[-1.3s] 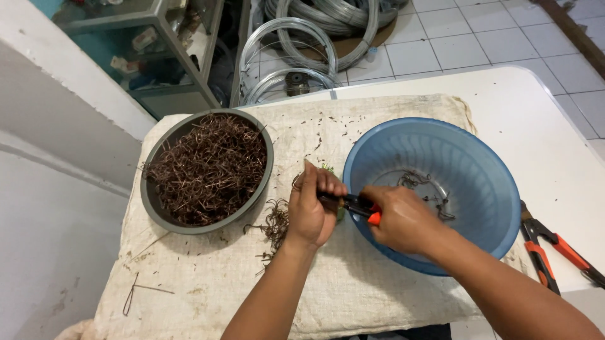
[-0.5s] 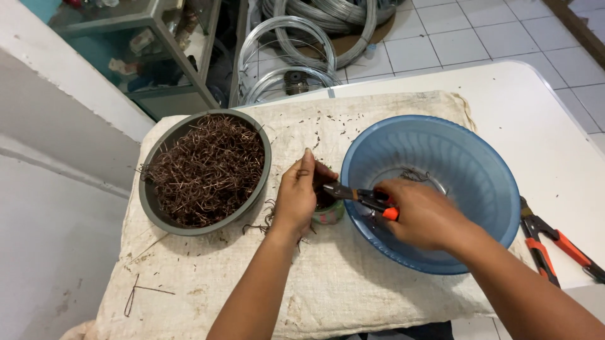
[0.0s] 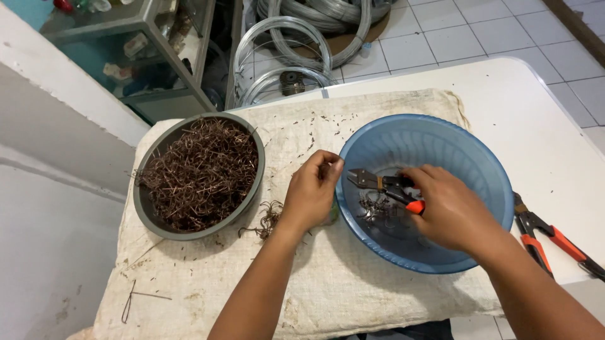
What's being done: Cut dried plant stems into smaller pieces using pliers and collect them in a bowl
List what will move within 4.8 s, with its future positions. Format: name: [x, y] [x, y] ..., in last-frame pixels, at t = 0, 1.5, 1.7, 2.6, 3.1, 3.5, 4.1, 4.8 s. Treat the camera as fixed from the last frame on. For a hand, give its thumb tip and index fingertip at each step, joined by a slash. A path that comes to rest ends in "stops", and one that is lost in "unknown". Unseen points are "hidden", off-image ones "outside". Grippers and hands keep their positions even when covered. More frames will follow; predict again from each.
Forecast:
black and orange cutting pliers: [393, 188] [413, 182] [381, 198] [368, 204] [365, 205] [361, 210] [365, 203] [365, 198]
thin curly brown stem piece: hidden hidden hidden hidden [283, 193] [299, 195] [310, 197] [308, 191]
left hand: [343, 164]/[344, 163] [358, 185]/[363, 160] [302, 195]/[302, 191] [303, 232]/[299, 228] [284, 199]/[287, 197] [301, 191]/[296, 181] [309, 205]/[311, 189] [314, 198]/[314, 192]
right hand: [414, 218]/[406, 172] [426, 209]/[421, 173] [401, 220]/[389, 179] [389, 227]/[377, 189] [386, 229]/[372, 188] [382, 231]/[366, 190] [384, 226]/[368, 184] [381, 222]/[367, 180]

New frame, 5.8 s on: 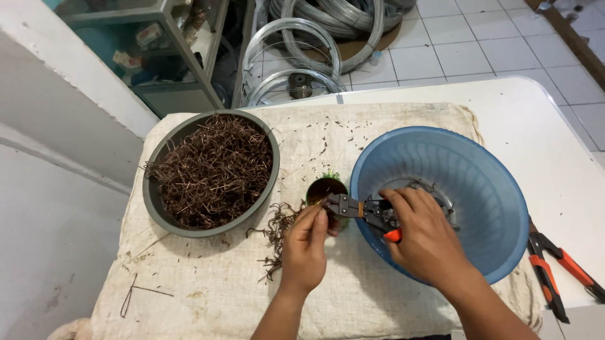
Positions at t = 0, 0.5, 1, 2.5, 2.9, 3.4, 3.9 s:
black and orange cutting pliers: [376, 212] [371, 218] [373, 216] [362, 212] [366, 211] [419, 198] [451, 198]
left hand: [324, 215]/[339, 226] [328, 223]/[334, 217] [333, 219]/[333, 210] [302, 168]/[327, 193] [301, 166]/[330, 190] [329, 162]/[353, 181] [420, 207]/[405, 181]
right hand: [387, 238]/[382, 193] [384, 243]/[375, 201] [381, 241]/[375, 199] [374, 227]/[366, 220] [375, 229]/[371, 224] [423, 223]/[420, 187] [446, 220]/[444, 199]

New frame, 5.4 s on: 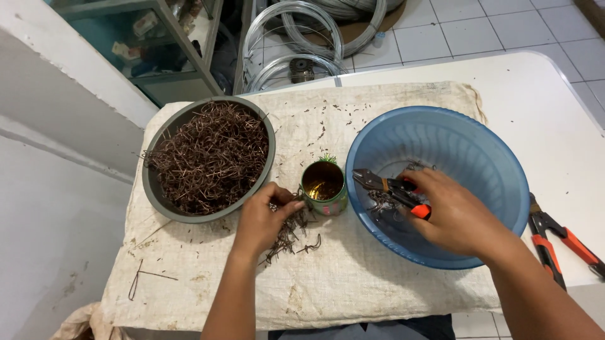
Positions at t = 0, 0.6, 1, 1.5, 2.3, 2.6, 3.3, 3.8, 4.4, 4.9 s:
black and orange cutting pliers: [399, 191] [386, 193] [379, 195] [383, 192] [382, 194] [386, 191] [381, 190] [377, 188] [366, 189] [361, 197]
thin curly brown stem piece: [299, 198] [299, 175] [320, 184] [330, 183] [326, 175] [326, 177] [323, 185] [320, 184] hidden hidden
left hand: [302, 206]/[292, 205] [287, 181]/[297, 169] [301, 183]/[312, 174] [332, 189]/[329, 178] [330, 182]/[329, 162] [330, 188]/[321, 160] [328, 187]/[332, 157] [321, 187]/[328, 156] [323, 170]/[326, 155] [312, 146]/[324, 176]
right hand: [403, 213]/[400, 182] [402, 223]/[392, 178] [397, 222]/[385, 178] [401, 223]/[391, 178] [399, 224]/[391, 179] [402, 221]/[396, 177] [401, 212]/[393, 173] [396, 211]/[388, 169] [382, 211]/[373, 182] [371, 213]/[364, 200]

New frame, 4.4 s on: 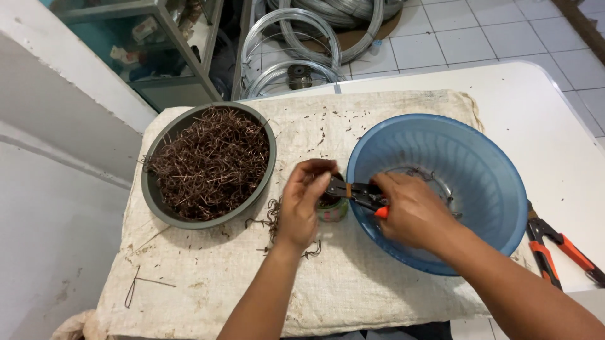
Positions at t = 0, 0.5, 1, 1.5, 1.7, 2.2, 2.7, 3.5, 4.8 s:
black and orange cutting pliers: [367, 195] [362, 203] [390, 188] [433, 179] [415, 184] [396, 187] [392, 191] [387, 193] [380, 198]
thin curly brown stem piece: hidden hidden hidden hidden hidden hidden hidden [294, 198] [321, 184]
left hand: [325, 177]/[328, 161] [314, 152]/[326, 183] [335, 159]/[349, 171] [373, 202]/[401, 173] [331, 188]/[343, 181] [298, 193]/[299, 188] [294, 218]/[297, 211] [292, 204]/[296, 196] [313, 191]/[317, 172]
right hand: [382, 217]/[373, 189] [372, 219]/[365, 206] [403, 215]/[396, 179] [432, 201]/[428, 181] [423, 209]/[417, 175] [401, 208]/[400, 176] [401, 217]/[399, 176] [400, 222]/[395, 179] [396, 225]/[387, 183]

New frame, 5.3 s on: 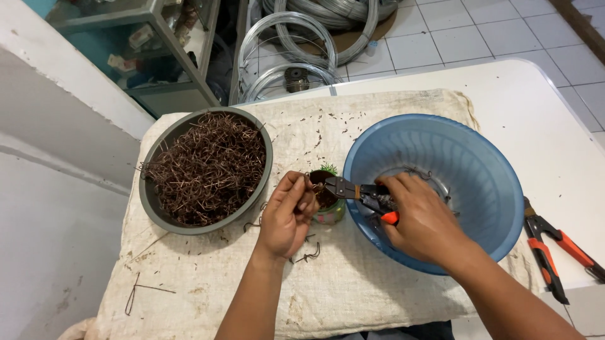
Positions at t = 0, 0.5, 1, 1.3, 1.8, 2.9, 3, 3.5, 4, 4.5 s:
black and orange cutting pliers: [372, 195] [367, 194] [357, 206] [360, 208] [390, 192] [386, 192] [384, 194] [371, 195] [366, 200] [366, 202]
thin curly brown stem piece: [313, 185] [312, 186] [293, 183] [295, 180] [324, 161] hidden hidden hidden hidden hidden
thin curly brown stem piece: hidden hidden hidden hidden hidden hidden hidden [286, 202] [310, 193] [313, 192]
left hand: [299, 180]/[307, 184] [302, 186]/[310, 187] [296, 167]/[319, 191] [298, 165]/[324, 188] [325, 169]/[346, 172] [305, 228]/[298, 215] [305, 233]/[300, 223] [281, 213]/[283, 223] [298, 197]/[308, 191] [314, 194]/[308, 193]
right hand: [386, 224]/[381, 182] [383, 216]/[377, 183] [370, 223]/[364, 211] [374, 224]/[364, 204] [401, 220]/[394, 185] [394, 216]/[386, 180] [396, 226]/[389, 179] [385, 225]/[378, 180] [383, 226]/[373, 181] [384, 226]/[374, 184]

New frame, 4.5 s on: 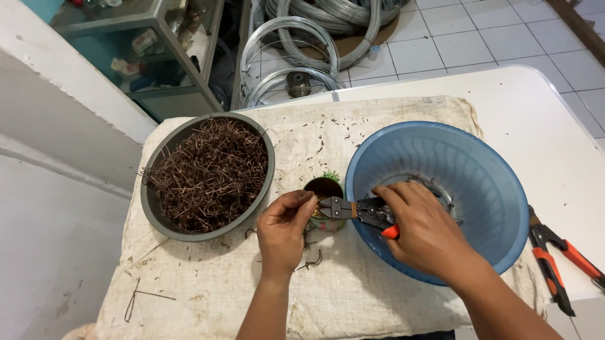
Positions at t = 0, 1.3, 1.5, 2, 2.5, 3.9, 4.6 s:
black and orange cutting pliers: [370, 212] [365, 210] [358, 209] [360, 216] [362, 221] [388, 198] [407, 196]
thin curly brown stem piece: [317, 201] [311, 204] [303, 197] hidden hidden [336, 182] hidden
left hand: [318, 203]/[312, 202] [314, 208]/[311, 207] [309, 194]/[329, 189] [294, 178]/[320, 205] [290, 180]/[320, 205] [340, 182]/[341, 187] [316, 194]/[318, 184]
right hand: [387, 236]/[377, 193] [388, 234]/[375, 196] [376, 233]/[369, 213] [372, 232]/[361, 216] [372, 236]/[362, 229] [406, 223]/[400, 180] [420, 224]/[419, 175]

